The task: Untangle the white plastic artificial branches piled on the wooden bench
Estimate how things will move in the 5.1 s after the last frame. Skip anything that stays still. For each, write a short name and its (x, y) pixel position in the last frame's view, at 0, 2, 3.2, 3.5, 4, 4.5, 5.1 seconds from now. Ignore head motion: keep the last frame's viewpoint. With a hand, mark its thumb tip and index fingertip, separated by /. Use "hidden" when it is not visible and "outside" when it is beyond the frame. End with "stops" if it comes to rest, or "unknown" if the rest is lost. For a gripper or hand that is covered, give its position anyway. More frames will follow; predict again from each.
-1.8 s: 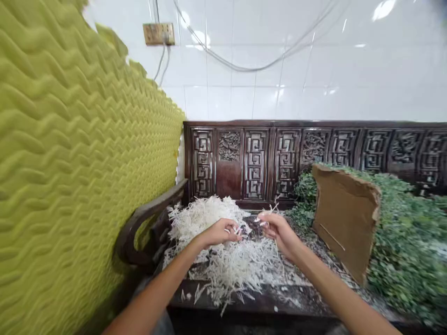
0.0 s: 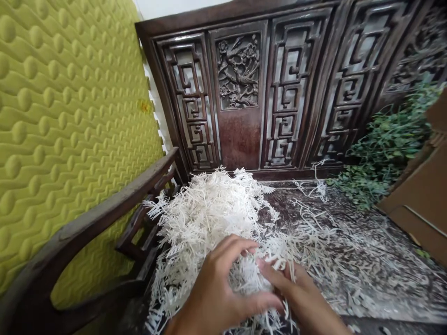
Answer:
white plastic branch stem: (281, 265) (333, 307) outside outside outside outside outside
left hand: (276, 295)/(262, 248) (276, 286)/(286, 262) outside (275, 318)/(270, 334) (214, 240)/(213, 249) outside/(283, 311) (266, 331)/outside
right hand: (261, 257)/(268, 275) (309, 292)/(304, 293) outside outside unknown

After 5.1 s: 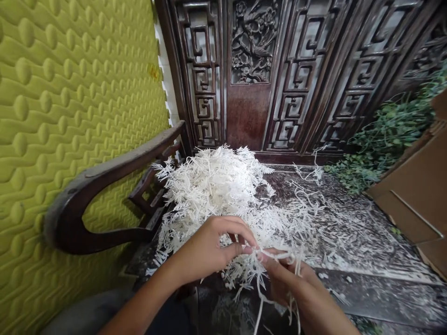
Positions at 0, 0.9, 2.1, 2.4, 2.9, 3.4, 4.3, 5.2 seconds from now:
white plastic branch stem: (277, 259) (291, 261) (285, 281) (292, 274) (302, 250) (291, 255) (285, 270) (286, 261)
left hand: (255, 250)/(263, 255) (268, 256)/(262, 235) (280, 268)/(269, 299) (269, 252)/(265, 276) (258, 235)/(254, 223) (273, 255)/(263, 270) (273, 255)/(267, 290) (274, 249)/(267, 271)
right hand: (263, 253)/(260, 259) (271, 252)/(271, 263) (288, 263)/(319, 318) (305, 263)/(330, 308) (287, 234)/(293, 251) (272, 246)/(270, 254) (279, 252)/(280, 276) (275, 258)/(269, 271)

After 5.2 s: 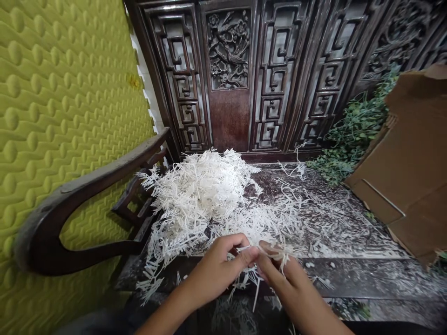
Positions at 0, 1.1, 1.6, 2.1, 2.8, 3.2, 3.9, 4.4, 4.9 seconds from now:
white plastic branch stem: (272, 255) (262, 195) (264, 173) (254, 174) (299, 177) hidden hidden hidden hidden
white plastic leafy sprig: hidden hidden hidden hidden hidden (218, 197) (233, 180) (265, 167) (284, 163)
left hand: (257, 245)/(252, 267) (263, 198)/(260, 194) (258, 187)/(258, 182) (231, 176)/(235, 192) (208, 192)/(210, 200) (211, 199)/(216, 193) (221, 199)/(222, 179) (199, 183)/(197, 185) (202, 194)/(198, 190)
right hand: (257, 253)/(254, 266) (264, 192)/(278, 210) (255, 182)/(261, 201) (256, 187)/(251, 182) (292, 149)/(293, 148) (219, 208)/(219, 194) (241, 169)/(241, 171) (261, 161)/(263, 163) (288, 155)/(290, 159)

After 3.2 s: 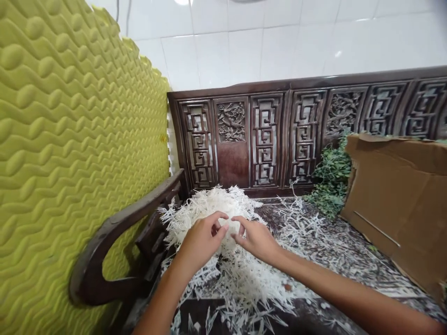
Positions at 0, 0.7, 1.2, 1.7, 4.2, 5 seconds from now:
white plastic leafy sprig: (231, 226) (245, 210) (267, 200) (279, 197) hidden (316, 205)
left hand: (227, 226)/(230, 222) (234, 228)/(233, 211) (214, 215)/(210, 218) (215, 226)/(211, 223) (219, 238)/(216, 214) (193, 228)/(196, 210)
right hand: (232, 237)/(230, 225) (249, 201)/(249, 204) (263, 196)/(264, 197) (279, 191)/(281, 194) unknown

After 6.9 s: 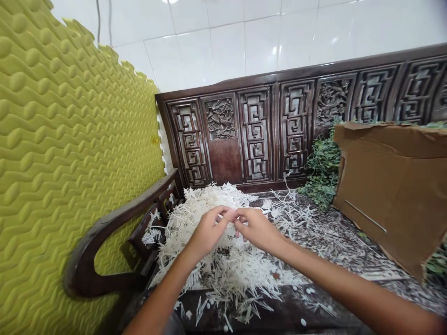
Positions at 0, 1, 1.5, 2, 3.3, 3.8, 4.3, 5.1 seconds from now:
white plastic needle-leaf branch: (233, 221) hidden hidden hidden (227, 207) (235, 213) (227, 221) (231, 246)
left hand: (232, 209)/(235, 216) (203, 203)/(199, 197) (198, 205)/(196, 198) (203, 204)/(200, 197) (225, 201)/(229, 210) (240, 211)/(239, 211) (229, 220)/(230, 226) (233, 231)/(225, 244)

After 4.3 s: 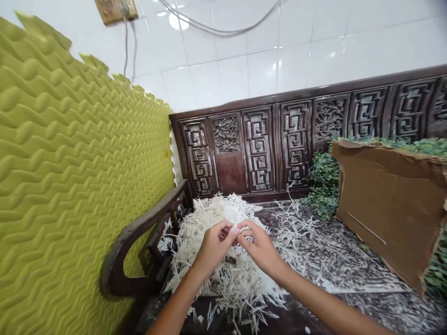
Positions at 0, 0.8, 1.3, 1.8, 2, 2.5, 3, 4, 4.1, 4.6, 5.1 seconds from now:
white plastic needle-leaf branch: (236, 231) (242, 251) (252, 285) (258, 245) (268, 232) (256, 240) (260, 265) (274, 235) (271, 234) (255, 230) (251, 236)
left hand: (238, 229)/(239, 235) (243, 239)/(236, 250) (249, 295)/(246, 307) (249, 258)/(249, 259) (248, 249)/(239, 221) (261, 251)/(256, 246) (252, 274)/(256, 286) (279, 273)/(271, 239) (281, 265)/(271, 237) (258, 244)/(248, 214) (242, 240)/(232, 245)
right hand: (237, 233)/(238, 233) (247, 259)/(253, 257) (277, 301)/(276, 313) (266, 249)/(264, 253) (263, 230)/(262, 235) (257, 238)/(258, 243) (272, 269)/(268, 278) (271, 212)/(269, 219) (268, 212)/(269, 219) (262, 224)/(259, 220) (248, 249)/(246, 227)

